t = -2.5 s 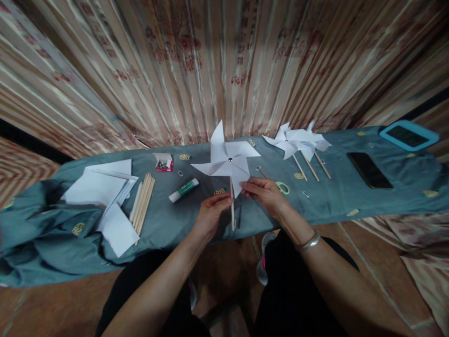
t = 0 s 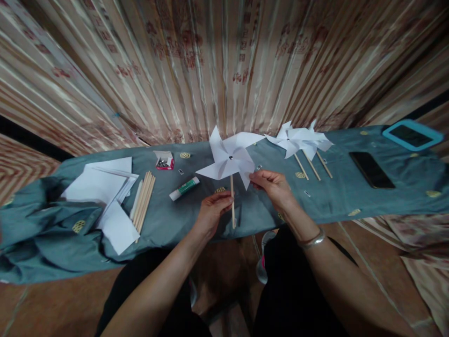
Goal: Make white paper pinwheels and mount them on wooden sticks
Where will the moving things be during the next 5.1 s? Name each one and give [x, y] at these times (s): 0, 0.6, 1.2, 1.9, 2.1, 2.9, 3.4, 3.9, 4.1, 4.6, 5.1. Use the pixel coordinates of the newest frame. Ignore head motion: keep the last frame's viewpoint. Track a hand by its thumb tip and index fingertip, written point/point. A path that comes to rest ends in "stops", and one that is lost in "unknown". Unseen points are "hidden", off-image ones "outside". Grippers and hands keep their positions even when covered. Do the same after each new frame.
right hand: [245, 177]/[251, 182] [242, 181]/[245, 188] [238, 185]/[240, 190] [241, 184]/[245, 194] [274, 164]/[273, 174] [261, 171]/[264, 175] [255, 175]/[258, 183] [247, 181]/[253, 189] [243, 183]/[250, 191] [238, 186]/[242, 192] [234, 190]/[239, 196]

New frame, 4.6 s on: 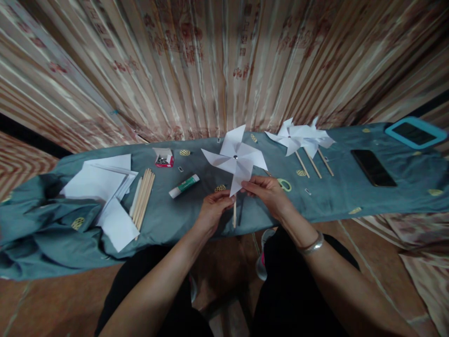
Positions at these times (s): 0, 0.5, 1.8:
white paper pinwheel on a wooden stick: [236, 160] [239, 161] [279, 130]
left hand: [240, 198]/[237, 195] [243, 199]/[240, 195] [239, 187]/[235, 182]
right hand: [239, 184]/[242, 189] [234, 187]/[239, 194] [285, 171]/[285, 175]

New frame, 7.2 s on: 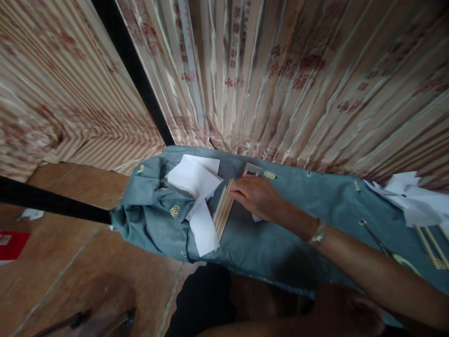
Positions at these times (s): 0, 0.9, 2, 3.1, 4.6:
square white paper sheet: [196, 178] [192, 178] [199, 181] [350, 252] [321, 228]
green and white glue stick: [258, 217] [258, 217] [258, 217] [282, 209] [264, 203]
right hand: [232, 197]/[232, 201] [217, 182]/[217, 184] [230, 175]/[231, 179] [349, 295]/[335, 289] [325, 226]/[320, 227]

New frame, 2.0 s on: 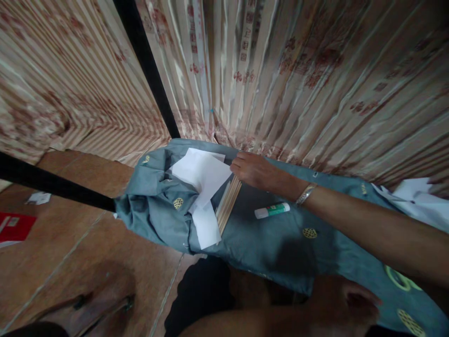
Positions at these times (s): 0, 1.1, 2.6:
square white paper sheet: [205, 174] [354, 254] [325, 228]
green and white glue stick: [272, 211] [287, 207] [267, 201]
left hand: [383, 322]/[380, 306] [268, 205]/[275, 196] [315, 278]/[313, 243]
right hand: [236, 170]/[235, 174] [348, 296]/[335, 289] [328, 227]/[322, 228]

